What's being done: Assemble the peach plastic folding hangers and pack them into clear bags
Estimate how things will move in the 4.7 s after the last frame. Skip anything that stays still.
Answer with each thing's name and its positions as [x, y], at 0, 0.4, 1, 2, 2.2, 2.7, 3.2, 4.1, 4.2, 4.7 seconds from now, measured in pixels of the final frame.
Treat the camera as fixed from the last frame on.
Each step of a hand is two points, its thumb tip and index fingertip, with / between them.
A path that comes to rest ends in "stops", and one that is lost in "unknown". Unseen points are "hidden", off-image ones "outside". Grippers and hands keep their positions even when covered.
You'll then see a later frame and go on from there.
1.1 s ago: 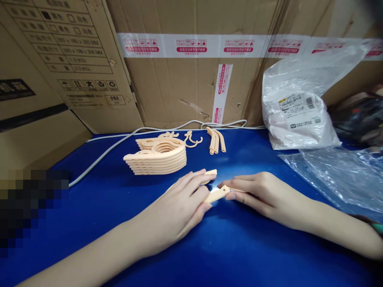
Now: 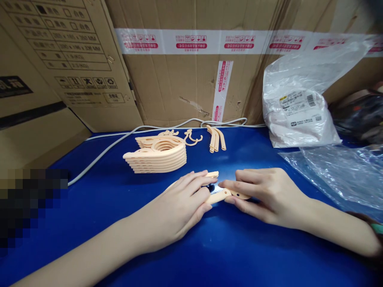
peach folding hanger: [211, 194] [210, 196] [204, 201] [204, 204] [202, 205] [200, 205] [202, 207] [203, 207] [208, 210] [220, 218]
small peach hanger clip: [238, 194] [240, 197] [251, 212] [232, 194] [229, 207] [212, 232] [220, 216] [213, 210] [216, 212] [229, 218]
left hand: [209, 207]/[216, 201] [209, 208]/[211, 207] [200, 196]/[217, 190] [197, 183]/[201, 183] [196, 182]/[201, 183] [195, 181]/[199, 182] [197, 183]/[203, 185] [200, 189]/[206, 187] [196, 186]/[207, 187] [194, 200]/[215, 182]
right hand: [231, 198]/[224, 193] [228, 200]/[223, 200] [236, 235]/[243, 223] [249, 207]/[248, 219] [240, 245]/[249, 233] [244, 272]/[244, 267] [247, 224]/[240, 235] [233, 195]/[229, 202] [235, 187]/[227, 192] [229, 203]/[222, 186]

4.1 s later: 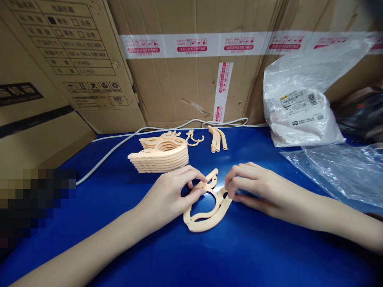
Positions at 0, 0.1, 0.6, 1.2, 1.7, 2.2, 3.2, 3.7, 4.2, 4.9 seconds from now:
peach folding hanger: [205, 205] [210, 207] [222, 215] [217, 192] [218, 184] [216, 184] [158, 137] [160, 142] stops
small peach hanger clip: [215, 207] [218, 210] [231, 215] [224, 179] [224, 170] [222, 171] hidden hidden hidden hidden
left hand: [202, 188]/[208, 186] [198, 185]/[209, 186] [197, 199]/[217, 180] [211, 210]/[217, 171] [210, 208]/[213, 167] [206, 204]/[211, 165] [152, 146]/[155, 128] [156, 150]/[158, 133] [157, 152]/[159, 134] [135, 126]/[143, 120]
right hand: [234, 193]/[230, 200] [236, 185]/[229, 190] [231, 200]/[223, 185] [232, 180]/[233, 179] [233, 179]/[241, 187] [232, 178]/[229, 186] [231, 214]/[213, 182] stops

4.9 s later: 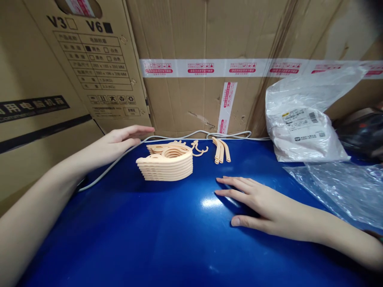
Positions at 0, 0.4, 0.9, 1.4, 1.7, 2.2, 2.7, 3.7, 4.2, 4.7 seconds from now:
peach hanger hook: [195, 147] [195, 147] [195, 147] [195, 147] [195, 147] [195, 147] [195, 147] [218, 151] [250, 220] [247, 201]
left hand: [148, 137]/[155, 131] [152, 148]/[154, 144] [152, 146]/[156, 144] [141, 124]/[148, 115] [220, 226]/[225, 190] [218, 229]/[218, 191] [217, 229]/[219, 193] [220, 227]/[222, 187] [239, 197]/[243, 184] [234, 214]/[226, 212]
right hand: [233, 225]/[215, 194] [233, 226]/[216, 194] [232, 225]/[215, 194] [233, 225]/[216, 192] [239, 193]/[230, 181] [222, 150]/[226, 152] [213, 143]/[223, 142] [224, 165]/[223, 168] [271, 233]/[268, 237] [244, 179]/[258, 193]

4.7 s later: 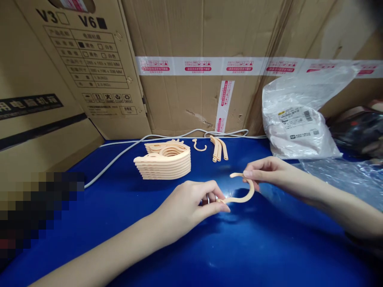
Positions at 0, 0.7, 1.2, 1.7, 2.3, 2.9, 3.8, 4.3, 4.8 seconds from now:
peach hanger hook: [244, 198] [231, 191] [236, 195] [237, 197] [228, 181] [246, 161] [253, 153] [232, 171] [226, 167]
bunch of small peach clips: [174, 143] [174, 143] [187, 148] [202, 155] [204, 152] stops
curved peach hanger arm: [215, 149] [215, 149] [215, 149] [215, 149] [215, 149] [222, 150] [216, 186] [193, 204] [186, 196]
left hand: [231, 210]/[224, 209] [232, 206]/[224, 216] [233, 211]/[226, 218] [234, 215]/[227, 222] [227, 195]/[222, 208] [222, 165]/[219, 165] [204, 194]/[194, 201] [189, 207]/[177, 210] [208, 193]/[202, 197]
right hand: [241, 176]/[254, 190] [227, 161]/[224, 170] [166, 151]/[162, 152] [196, 147]/[195, 152] [217, 184]/[229, 203] [242, 155]/[243, 172] [250, 154]/[244, 157] [228, 174]/[222, 159] [222, 169]/[218, 159]

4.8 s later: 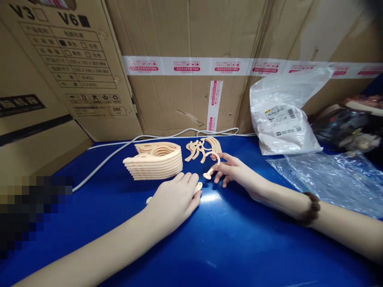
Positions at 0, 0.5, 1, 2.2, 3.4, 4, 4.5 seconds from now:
peach hanger hook: [215, 164] [211, 163] [211, 162] [211, 168] [210, 169] [204, 167] [203, 169]
curved peach hanger arm: [175, 194] [174, 189] [174, 184] [173, 187] [174, 194] [183, 202] [182, 205]
curved peach hanger arm: [218, 144] [218, 144] [218, 144] [218, 144] [218, 144] [217, 148] [228, 151]
left hand: [198, 190]/[192, 194] [193, 186]/[190, 190] [195, 183]/[188, 193] [197, 188]/[196, 192] [201, 187]/[202, 191] [205, 184]/[208, 186] [203, 184]/[207, 183]
right hand: [211, 166]/[208, 157] [207, 167]/[206, 154] [207, 168]/[205, 149] [206, 173]/[203, 153] [205, 174]/[200, 153] [223, 156]/[217, 148] [230, 153]/[231, 150]

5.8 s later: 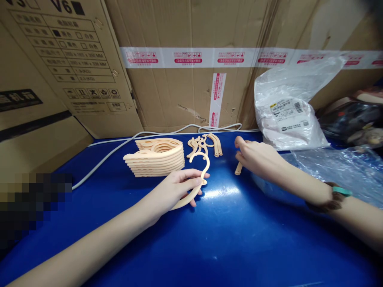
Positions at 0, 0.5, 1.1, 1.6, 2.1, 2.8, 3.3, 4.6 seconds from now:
curved peach hanger arm: [241, 163] [252, 171] [236, 144] [229, 147] [224, 160] [224, 166] [226, 175] [221, 184]
right hand: [240, 151]/[237, 147] [243, 158]/[241, 156] [237, 147]/[230, 142] [236, 152]/[225, 149] [224, 159]/[222, 169] [216, 161]/[215, 170] [218, 172]/[213, 179] [212, 189]/[224, 190]

